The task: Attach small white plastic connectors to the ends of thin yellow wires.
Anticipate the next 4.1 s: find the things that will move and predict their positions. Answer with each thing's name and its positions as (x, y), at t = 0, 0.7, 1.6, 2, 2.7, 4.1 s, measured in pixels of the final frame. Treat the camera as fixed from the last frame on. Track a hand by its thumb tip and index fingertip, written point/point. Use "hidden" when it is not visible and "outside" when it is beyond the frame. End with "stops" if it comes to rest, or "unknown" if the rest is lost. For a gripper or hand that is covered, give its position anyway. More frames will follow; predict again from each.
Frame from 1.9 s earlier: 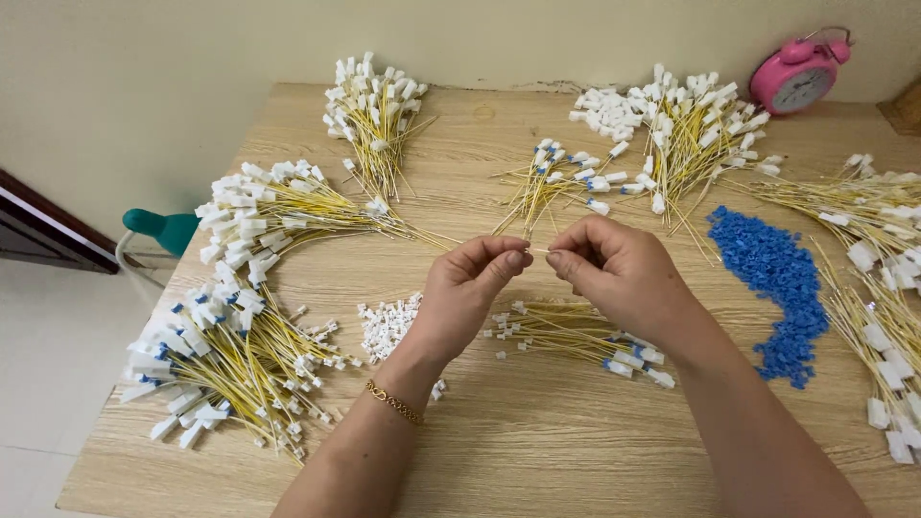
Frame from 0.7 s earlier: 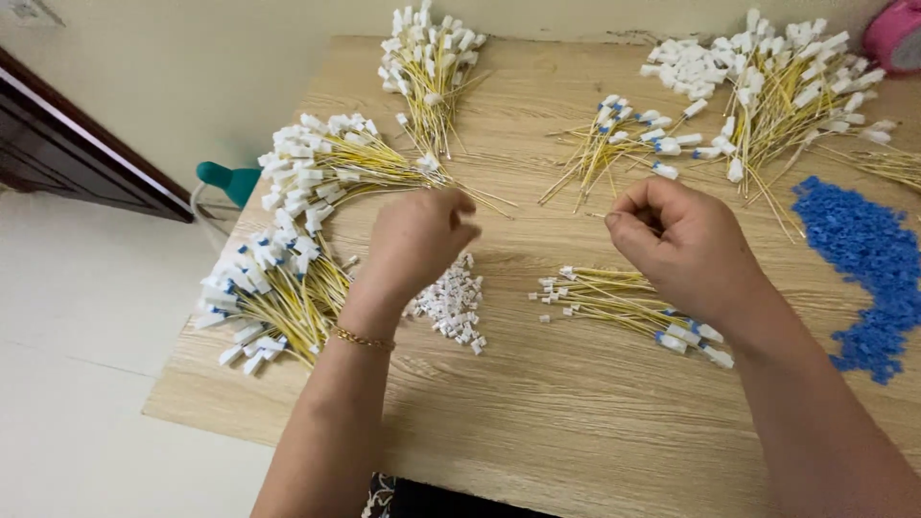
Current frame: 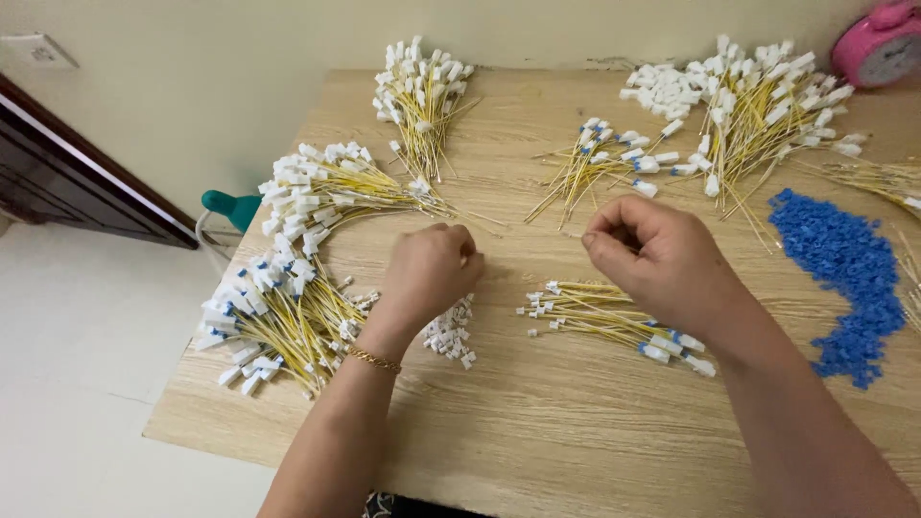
left hand: (480, 254)/(469, 256) (556, 245)/(565, 231) (558, 241)/(569, 236) (561, 240)/(571, 240) (556, 242)/(566, 230) (554, 243)/(566, 233)

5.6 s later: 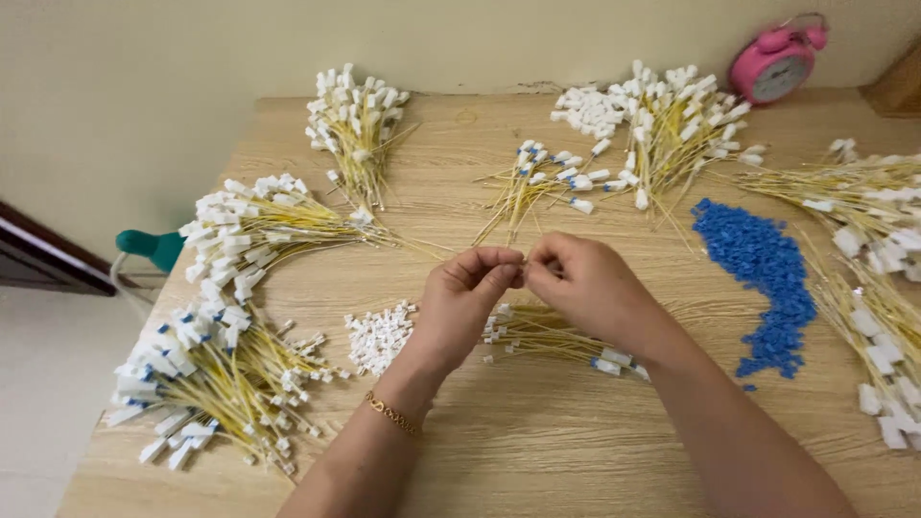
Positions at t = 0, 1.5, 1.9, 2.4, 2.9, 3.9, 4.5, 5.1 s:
yellow wire with white and blue plug: hidden (536, 243) (548, 248) (520, 255) (511, 249) stops
left hand: (510, 269)/(518, 262) (532, 260)/(511, 217) (509, 261)/(512, 265) (505, 260)/(510, 257) (486, 255)/(494, 247) (488, 257)/(495, 256) (486, 257)/(499, 258) (489, 252)/(502, 260)
right hand: (529, 272)/(534, 279) (578, 231)/(587, 238) (590, 248)/(599, 253) (523, 266)/(526, 257) (526, 255)/(528, 254) (518, 254)/(521, 264) stops

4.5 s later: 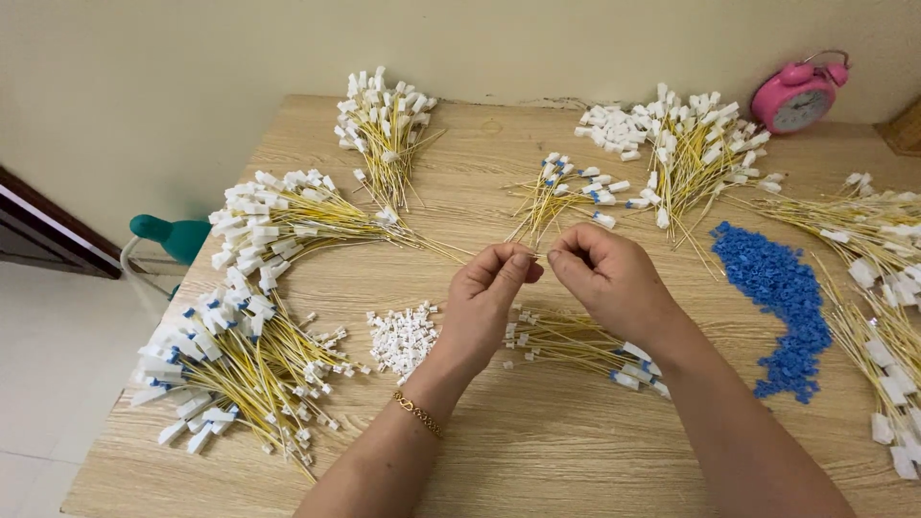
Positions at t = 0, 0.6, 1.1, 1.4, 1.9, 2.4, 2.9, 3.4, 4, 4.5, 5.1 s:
yellow wire with white and blue plug: (544, 255) (545, 254) (554, 254) (564, 253) (555, 265) (548, 270) (548, 271) (544, 270) (542, 268) (543, 272) (535, 269)
left hand: (521, 258)/(532, 260) (524, 252)/(534, 262) (442, 298)/(431, 294) (442, 291)/(433, 291) (520, 267)/(536, 255) (519, 267)/(537, 256) (521, 269)/(536, 259) (521, 269)/(533, 260) (521, 271)/(532, 262) (521, 270)/(530, 256) (516, 270)/(524, 262)
right hand: (555, 259)/(560, 267) (555, 262)/(562, 267) (564, 259)/(569, 269) (572, 257)/(579, 269) (565, 268)/(568, 276) (559, 270)/(565, 280) (556, 270)/(564, 279) (555, 270)/(562, 279) (548, 272)/(554, 283) (552, 276)/(556, 284) (541, 275)/(540, 279)

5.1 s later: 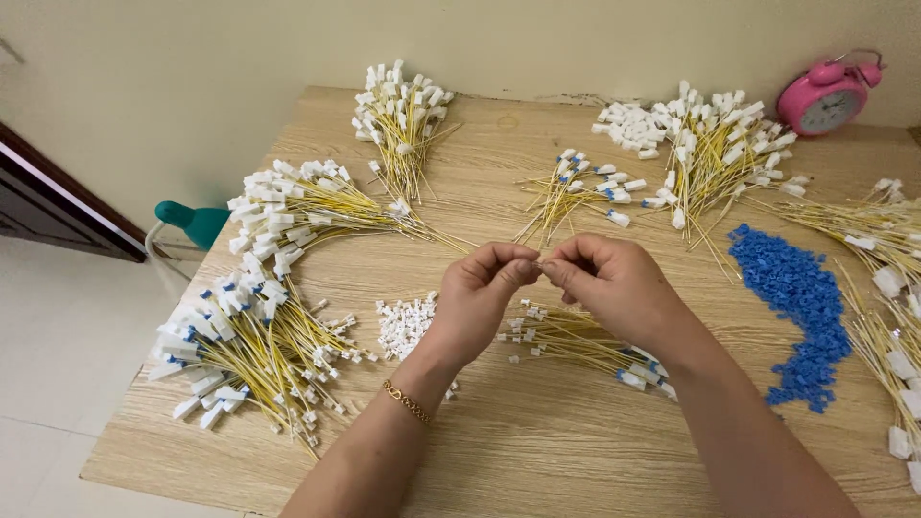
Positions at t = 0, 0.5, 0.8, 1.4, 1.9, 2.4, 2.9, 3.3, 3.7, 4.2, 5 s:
yellow wire with white and blue plug: hidden hidden hidden hidden hidden hidden hidden hidden (603, 199) (582, 208) (595, 252)
left hand: (524, 263)/(532, 257) (508, 253)/(518, 252) (512, 255)/(523, 251) (518, 261)/(530, 254) (528, 266)/(538, 260) (528, 268)/(536, 261) (550, 298)/(545, 279) (567, 346)/(569, 312) (563, 303)/(563, 272) (565, 245)/(548, 189) (551, 263)/(554, 261)
right hand: (548, 269)/(547, 273) (555, 260)/(558, 251) (549, 279)/(552, 270) (559, 279)/(562, 272) (556, 279)/(564, 273) (549, 279)/(559, 272) (668, 215)/(671, 213) (614, 215)/(625, 203) (624, 203)/(632, 196) (622, 216)/(627, 208) (646, 233)/(652, 214)

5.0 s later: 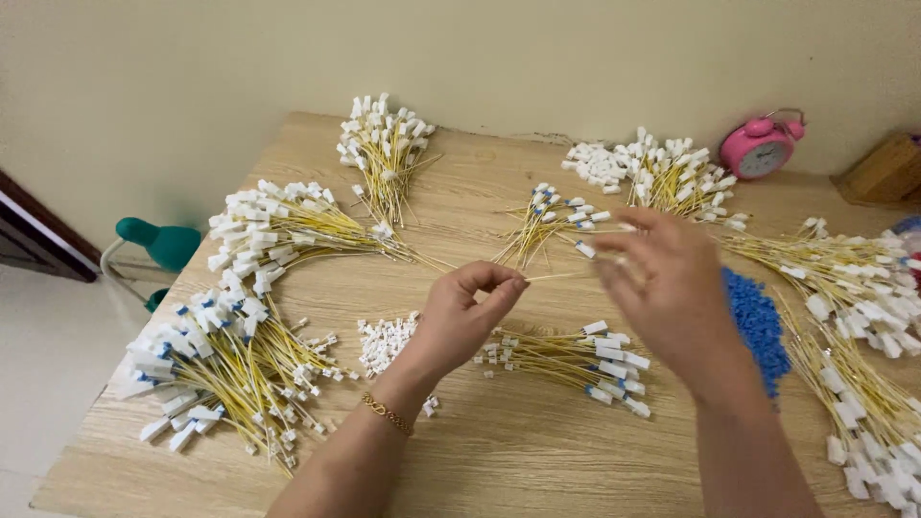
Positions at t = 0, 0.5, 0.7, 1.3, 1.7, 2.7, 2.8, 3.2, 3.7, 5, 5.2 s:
yellow wire with white and blue plug: (558, 275) (532, 271) (533, 271) (529, 273) (529, 277) (540, 287) (537, 288) (531, 290) (535, 286) (533, 298) hidden
small white plastic connector: hidden hidden hidden hidden hidden hidden hidden (514, 282) (517, 283) (527, 298) hidden
left hand: (518, 286)/(521, 284) (505, 269)/(518, 270) (510, 276)/(518, 273) (508, 275)/(515, 276) (508, 277)/(514, 273) (418, 307)/(406, 306) (423, 305)/(410, 306) (495, 272)/(513, 270) (501, 276)/(516, 272) (518, 298)/(525, 290) (502, 312)/(505, 309)
right hand: (602, 259)/(607, 241) (550, 279)/(554, 277) (549, 278)/(552, 280) (544, 280)/(545, 280) (544, 285)/(544, 287) (551, 292)/(555, 294) (548, 292)/(554, 295) (540, 297)/(544, 300) (546, 292)/(551, 295) (542, 302)/(550, 307) (583, 272)/(583, 273)

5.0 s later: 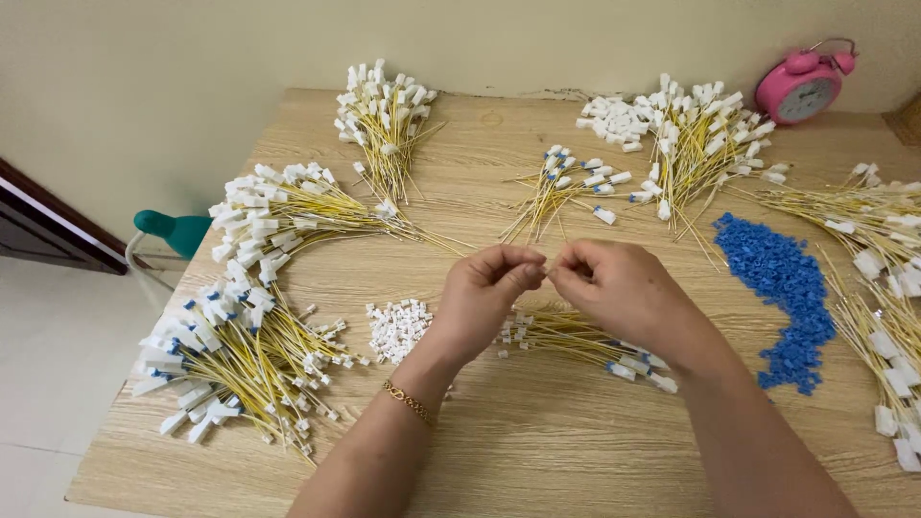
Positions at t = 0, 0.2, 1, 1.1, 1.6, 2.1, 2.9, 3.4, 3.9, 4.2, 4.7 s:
yellow wire with white and blue plug: hidden hidden (560, 200) (568, 202) (537, 256) (558, 244) (540, 248) (534, 251) (541, 244) (544, 248) (547, 250)
left hand: (532, 268)/(540, 260) (516, 284)/(520, 281) (520, 283)/(521, 273) (519, 278)/(517, 262) (546, 262)/(549, 243) (519, 253)/(519, 258) (517, 254)/(522, 245) (515, 250)/(520, 255) (415, 280)/(406, 262) (454, 364)/(438, 293) (447, 348)/(440, 316)
right hand: (558, 271)/(567, 277) (601, 238)/(602, 239) (588, 198)/(593, 193) (591, 199)/(595, 190) (557, 263)/(565, 244) (605, 253)/(611, 225) (558, 256)/(561, 257) (545, 259)/(545, 258) (552, 251)/(553, 252) (553, 254)/(558, 257) (556, 255)/(557, 260)

